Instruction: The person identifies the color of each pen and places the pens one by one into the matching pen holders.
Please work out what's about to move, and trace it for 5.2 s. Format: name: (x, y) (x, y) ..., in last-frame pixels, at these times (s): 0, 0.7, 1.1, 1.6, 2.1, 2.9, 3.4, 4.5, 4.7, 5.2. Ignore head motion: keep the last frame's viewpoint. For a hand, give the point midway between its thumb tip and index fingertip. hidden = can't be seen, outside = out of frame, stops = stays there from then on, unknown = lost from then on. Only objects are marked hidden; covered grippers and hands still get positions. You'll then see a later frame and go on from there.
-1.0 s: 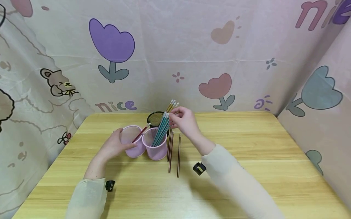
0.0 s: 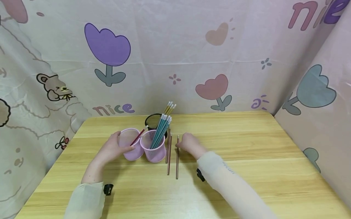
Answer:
red pencil with white eraser: (178, 158) (183, 156) (183, 155) (187, 148) (190, 140) (187, 123) (166, 120) (147, 126) (145, 127) (142, 132)
right hand: (176, 148) (178, 151) (178, 149) (183, 140) (187, 132) (189, 116) (165, 114) (145, 122) (144, 125) (140, 129)

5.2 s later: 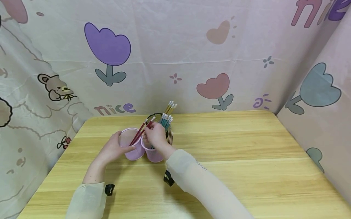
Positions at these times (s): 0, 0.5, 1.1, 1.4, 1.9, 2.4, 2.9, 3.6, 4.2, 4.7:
red pencil with white eraser: (172, 141) (172, 141) (172, 141) (172, 141) (172, 141) (172, 141) (169, 154) (178, 153) (182, 146) (184, 139)
right hand: (140, 129) (144, 122) (173, 110) (180, 118) (178, 134) (172, 146) (169, 146) (173, 146) (179, 137) (183, 132)

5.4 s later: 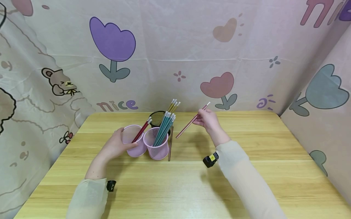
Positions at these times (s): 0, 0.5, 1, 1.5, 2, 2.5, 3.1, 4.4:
red pencil with white eraser: (193, 120) (178, 115) (164, 117) (154, 118) (150, 122) (141, 130) (141, 130) hidden
right hand: (196, 113) (179, 108) (164, 110) (156, 111) (149, 118) (145, 120) (171, 103) (175, 136)

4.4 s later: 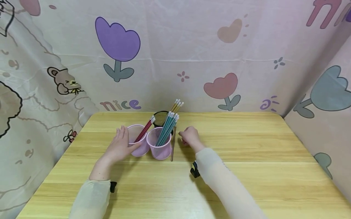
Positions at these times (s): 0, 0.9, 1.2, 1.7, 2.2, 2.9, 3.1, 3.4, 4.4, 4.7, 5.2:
red pencil with white eraser: (174, 144) (178, 141) (183, 144) (190, 140) (199, 129) (205, 123) (205, 117) (195, 115) (158, 119) (154, 123) (151, 126)
right hand: (178, 136) (175, 141) (177, 142) (186, 137) (197, 127) (205, 120) (204, 114) (195, 110) (154, 116) (151, 120) (146, 127)

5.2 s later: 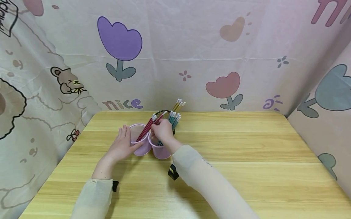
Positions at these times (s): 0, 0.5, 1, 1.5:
right hand: (148, 126) (146, 133) (154, 130) (162, 128)

